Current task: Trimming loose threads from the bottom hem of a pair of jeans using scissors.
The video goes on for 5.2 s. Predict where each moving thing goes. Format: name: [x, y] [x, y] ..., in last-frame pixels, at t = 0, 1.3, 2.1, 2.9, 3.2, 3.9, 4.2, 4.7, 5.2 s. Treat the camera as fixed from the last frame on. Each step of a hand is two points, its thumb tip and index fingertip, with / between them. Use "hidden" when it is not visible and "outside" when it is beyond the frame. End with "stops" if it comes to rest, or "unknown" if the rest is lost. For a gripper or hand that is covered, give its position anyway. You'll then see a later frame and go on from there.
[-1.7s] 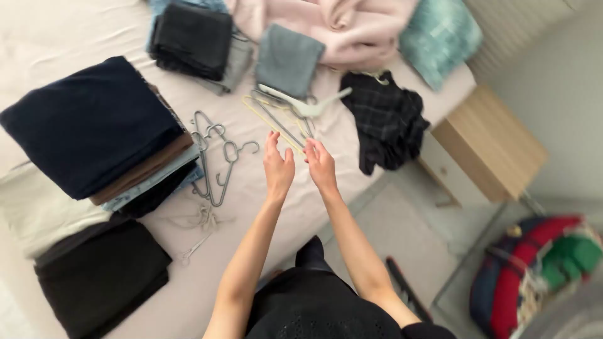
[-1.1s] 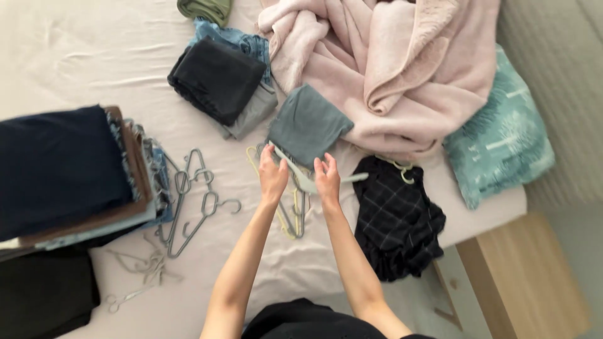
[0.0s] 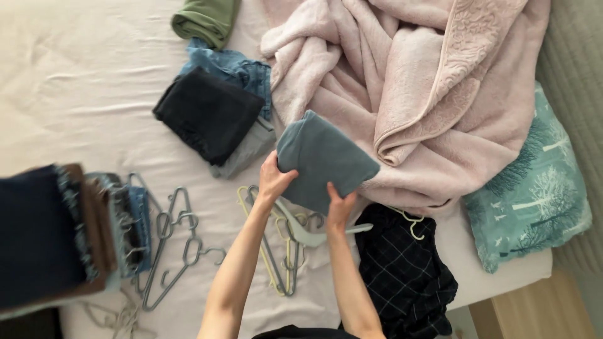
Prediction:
grey-blue jeans with frayed hems: [322, 162] outside outside outside outside outside outside outside outside
left hand: [295, 171]/[286, 150] outside outside outside outside outside outside outside outside
right hand: [329, 183]/[343, 173] outside outside outside outside outside outside outside outside

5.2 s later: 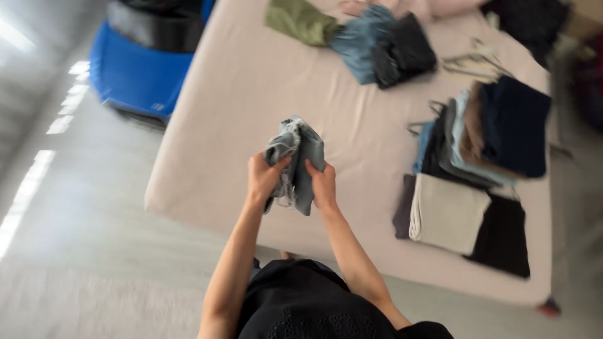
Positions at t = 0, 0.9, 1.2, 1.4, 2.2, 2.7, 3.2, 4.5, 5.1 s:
grey-blue jeans with frayed hems: [296, 162] [280, 158] [279, 163] [279, 167] [274, 160] [276, 154] [247, 115] [247, 101] [251, 98]
left hand: [288, 159]/[286, 154] [236, 148]/[229, 139] [245, 166]/[231, 151] [245, 162]/[237, 157] [254, 166]/[260, 198] [245, 147]/[246, 147] [195, 90]/[191, 100] [277, 170]/[277, 174] [277, 168]/[280, 172]
right hand: [307, 160]/[303, 157] [298, 171]/[309, 161] [268, 192]/[283, 173] [266, 190]/[283, 176] [311, 163]/[314, 166] [327, 166]/[331, 167] [345, 185]/[348, 188] [299, 203]/[298, 193] [293, 192]/[294, 192]

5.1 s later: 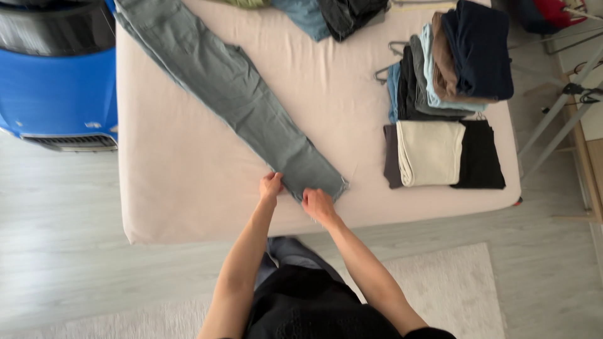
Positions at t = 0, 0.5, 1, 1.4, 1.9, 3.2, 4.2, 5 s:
grey-blue jeans with frayed hems: [236, 94] [257, 96] [250, 97] [252, 91] [227, 86] [231, 37] [228, 52] [204, 75]
left hand: [279, 171]/[282, 173] [297, 180]/[295, 184] [288, 181]/[289, 184] [299, 171]/[296, 174] [258, 159]/[258, 153] [270, 44]/[269, 33] [214, 113]/[211, 113] [213, 94]/[215, 99]
right hand: [304, 196]/[305, 196] [328, 172]/[335, 161] [322, 170]/[325, 161] [293, 162]/[296, 150] [264, 154]/[267, 147] [337, 101]/[346, 93] [265, 148]/[256, 143] [311, 127]/[323, 119]

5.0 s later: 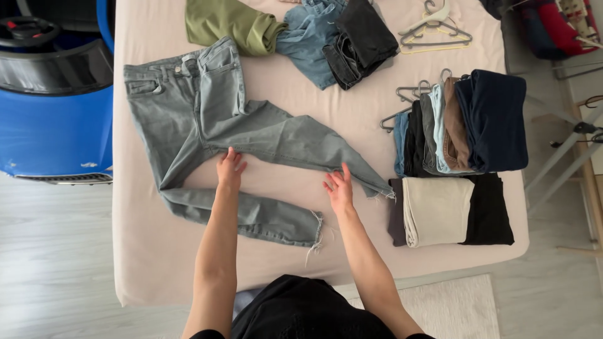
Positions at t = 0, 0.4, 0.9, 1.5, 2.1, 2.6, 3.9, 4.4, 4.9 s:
grey-blue jeans with frayed hems: [221, 132] [223, 140] [236, 123] [243, 123] [234, 115] [237, 114] [241, 113] [241, 107] [241, 104]
left hand: [231, 148]/[233, 149] [219, 154]/[213, 154] [298, 183]/[294, 187] [305, 197]/[301, 201] [321, 193]/[320, 197] [319, 210]/[315, 211] [267, 154]/[265, 155] [236, 123]/[231, 118] [226, 120]/[232, 116]
right hand: [333, 176]/[344, 163] [353, 182]/[358, 175] [330, 203]/[331, 197] [338, 212]/[342, 208] [362, 190]/[370, 181] [362, 206]/[367, 202] [332, 197]/[348, 190] [317, 187]/[336, 182] [315, 187]/[333, 180]

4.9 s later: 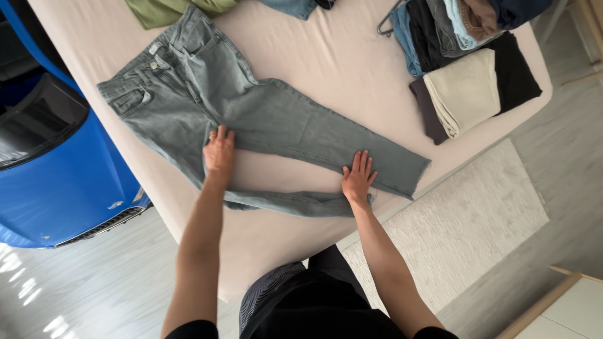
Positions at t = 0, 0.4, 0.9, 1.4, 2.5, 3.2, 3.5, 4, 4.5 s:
grey-blue jeans with frayed hems: [236, 121] [236, 117] [235, 103] [240, 107] [256, 106] [242, 111] [238, 102] [206, 119] [232, 124]
left hand: [228, 143]/[231, 137] [227, 142]/[226, 136] [310, 123]/[312, 104] [277, 106]/[268, 85] [328, 121]/[325, 98] [308, 155]/[295, 135] [305, 172]/[291, 156] [239, 227]/[222, 206] [228, 236]/[220, 220]
right hand: [345, 167]/[360, 152] [346, 168]/[362, 155] [312, 129]/[320, 112] [376, 148]/[395, 138] [376, 142]/[393, 129] [382, 155]/[402, 150] [332, 171]/[344, 156] [257, 218]/[266, 201] [250, 225]/[252, 217]

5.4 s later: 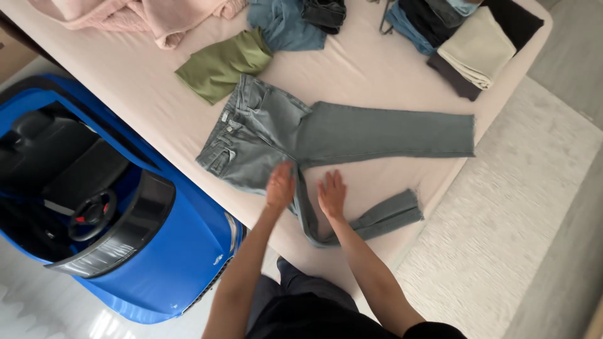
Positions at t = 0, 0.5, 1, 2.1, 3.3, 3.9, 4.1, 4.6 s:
grey-blue jeans with frayed hems: [303, 143] [316, 141] [314, 140] [315, 131] [302, 123] [293, 135] [285, 132] [286, 123]
left hand: [291, 175]/[290, 162] [264, 124]/[242, 109] [240, 109]/[235, 110] [245, 110]/[230, 109] [305, 153]/[309, 153] [304, 133]/[299, 111] [269, 108]/[257, 88] [269, 106]/[258, 85]
right hand: [318, 181]/[329, 170] [305, 162]/[317, 162] [306, 160]/[317, 160] [316, 151]/[315, 164] [335, 139]/[334, 136] [309, 133]/[311, 115] [330, 125]/[342, 106] [335, 109]/[344, 89]

